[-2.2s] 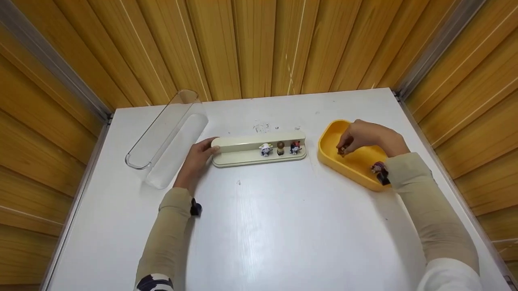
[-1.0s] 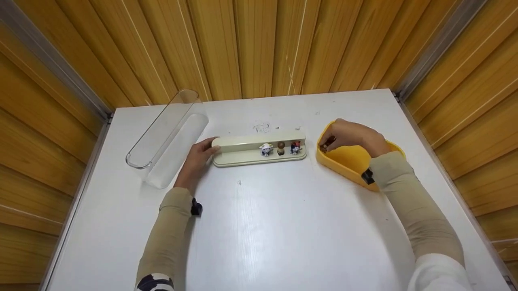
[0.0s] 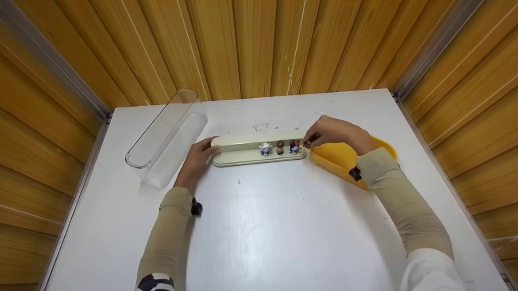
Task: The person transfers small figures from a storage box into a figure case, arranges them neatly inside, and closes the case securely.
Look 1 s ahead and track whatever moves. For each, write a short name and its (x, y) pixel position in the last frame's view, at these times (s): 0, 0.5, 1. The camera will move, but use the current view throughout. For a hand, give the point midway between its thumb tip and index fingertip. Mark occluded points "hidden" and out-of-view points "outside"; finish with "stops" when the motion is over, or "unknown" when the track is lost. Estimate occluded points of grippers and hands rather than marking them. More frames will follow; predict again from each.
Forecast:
small brown figure: (308, 143) (300, 143) (288, 145)
right hand: (312, 148) (304, 148) (292, 149)

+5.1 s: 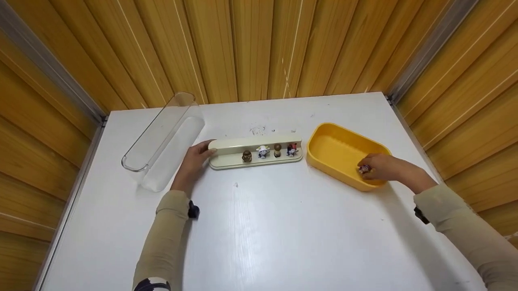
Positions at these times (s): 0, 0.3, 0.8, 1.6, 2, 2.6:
small purple and white figure: (364, 169) (364, 171) (365, 170) (364, 169) (360, 168) (335, 140)
right hand: (366, 175) (367, 174) (367, 174) (369, 172) (365, 169) (338, 146)

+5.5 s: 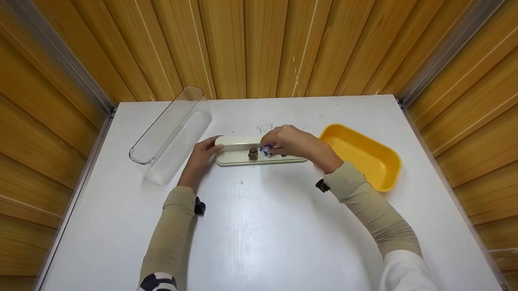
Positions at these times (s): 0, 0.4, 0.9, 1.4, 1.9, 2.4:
small purple and white figure: (266, 150) (250, 149) (241, 150) (239, 155) stops
right hand: (269, 153) (254, 154) (242, 154) stops

